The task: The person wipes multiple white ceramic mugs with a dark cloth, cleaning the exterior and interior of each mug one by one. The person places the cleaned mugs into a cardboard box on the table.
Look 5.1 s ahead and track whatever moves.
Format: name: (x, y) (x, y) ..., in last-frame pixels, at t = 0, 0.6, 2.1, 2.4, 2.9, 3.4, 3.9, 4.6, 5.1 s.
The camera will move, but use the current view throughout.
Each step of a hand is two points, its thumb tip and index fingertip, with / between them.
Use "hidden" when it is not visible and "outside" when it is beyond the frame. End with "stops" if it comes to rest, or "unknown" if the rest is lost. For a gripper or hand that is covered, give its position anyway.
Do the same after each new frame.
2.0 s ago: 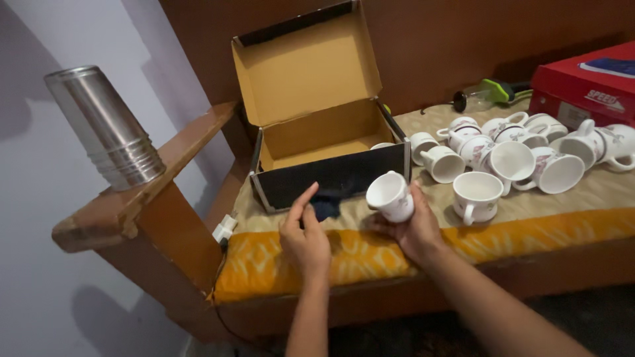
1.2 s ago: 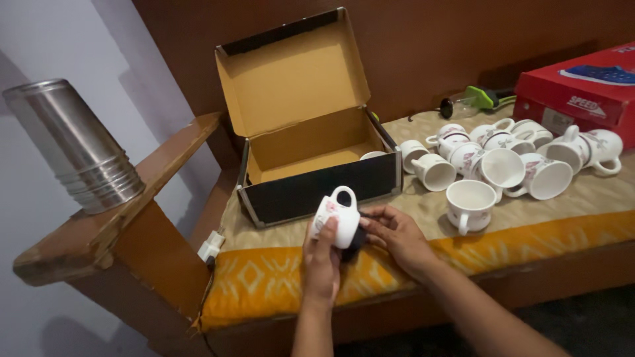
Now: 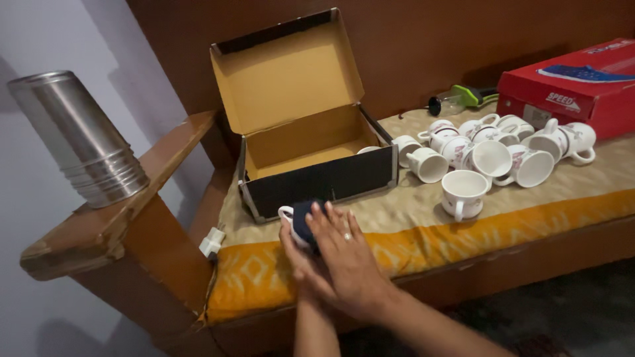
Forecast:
white floral ceramic mug: (297, 226) (294, 228) (311, 244) (319, 246) (331, 244) (334, 226) (325, 206) (328, 214) (329, 220)
dark blue cloth: (308, 220) (307, 227) (304, 220) (323, 217) (342, 219) (367, 216) (361, 211) (351, 202) (337, 232)
left hand: (283, 224)/(320, 209) (282, 225)/(318, 215) (272, 232)/(300, 210) (284, 223)/(311, 218) (297, 219)/(325, 212) (298, 214)/(323, 199) (304, 213)/(330, 206) (299, 212)/(321, 196) (294, 209)/(328, 204)
right hand: (299, 273)/(313, 215) (300, 287)/(317, 223) (301, 222)/(294, 217) (308, 226)/(299, 217) (328, 226)/(311, 220) (376, 196)/(365, 207) (339, 235)/(328, 202) (325, 237)/(307, 201) (330, 268)/(311, 248)

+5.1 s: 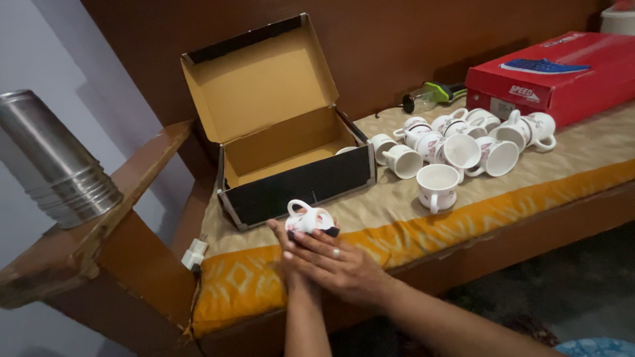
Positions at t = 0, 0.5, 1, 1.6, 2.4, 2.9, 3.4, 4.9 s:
white floral ceramic mug: (309, 222) (305, 228) (309, 227) (312, 226) (326, 217) (332, 216) (328, 213) (339, 208)
dark blue cloth: (316, 234) (330, 225) (323, 216) (328, 218) (359, 212) (370, 205) (328, 211) hidden
left hand: (272, 215)/(306, 206) (276, 218)/(303, 211) (286, 216)/(304, 210) (295, 213)/(307, 210) (351, 224)/(308, 192) (351, 228)/(315, 201) (319, 229)/(313, 197) (351, 228)/(323, 196)
right hand: (311, 270)/(290, 252) (342, 233)/(336, 209) (338, 233)/(328, 219) (341, 225)/(335, 211) (357, 222)/(358, 213) (365, 208)/(371, 205) (326, 237)/(324, 216) (356, 207)/(344, 214)

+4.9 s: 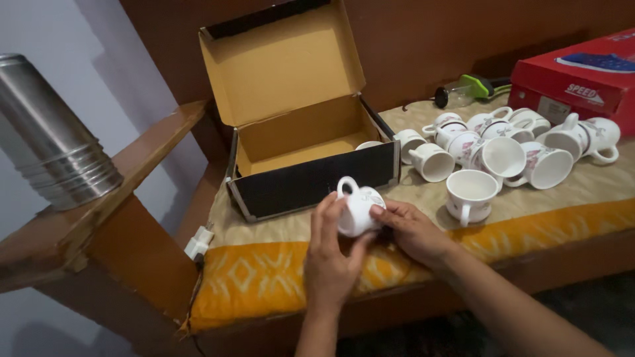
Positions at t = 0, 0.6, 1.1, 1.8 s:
white floral ceramic mug: (359, 210) (340, 217) (322, 202) (276, 159)
dark blue cloth: hidden (373, 207) (349, 211) (344, 213)
left hand: (371, 233)/(344, 197) (354, 227)/(327, 210) (326, 207)/(293, 186) (276, 161)/(261, 155)
right hand: (378, 211)/(364, 216) (368, 216)/(366, 208) (351, 202)/(356, 202) (350, 200)/(361, 201)

